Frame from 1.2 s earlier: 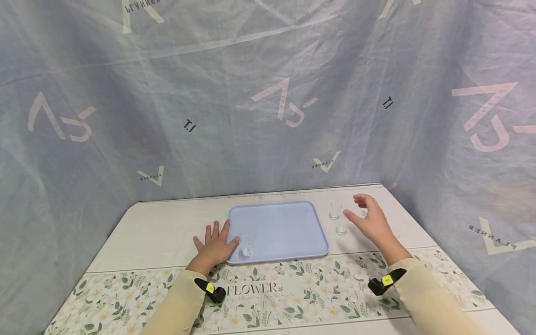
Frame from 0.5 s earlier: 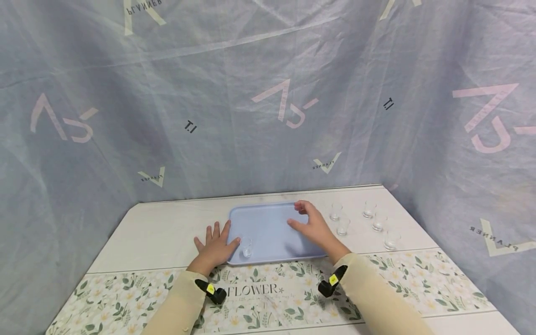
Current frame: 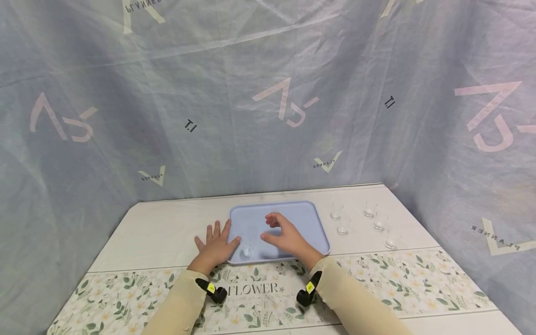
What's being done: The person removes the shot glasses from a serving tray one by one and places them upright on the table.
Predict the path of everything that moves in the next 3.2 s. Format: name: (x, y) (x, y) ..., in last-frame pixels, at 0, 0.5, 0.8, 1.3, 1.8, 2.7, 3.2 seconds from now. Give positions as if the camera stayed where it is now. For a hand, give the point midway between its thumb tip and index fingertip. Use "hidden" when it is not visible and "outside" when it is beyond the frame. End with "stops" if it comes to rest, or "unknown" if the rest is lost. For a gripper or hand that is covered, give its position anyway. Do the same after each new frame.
clear shot glass: (247, 248) (247, 248) (247, 247) (248, 246) (275, 239) (336, 238) (354, 241)
right hand: (264, 226) (247, 239) (243, 242) (244, 245) (270, 238) (332, 234) (350, 236)

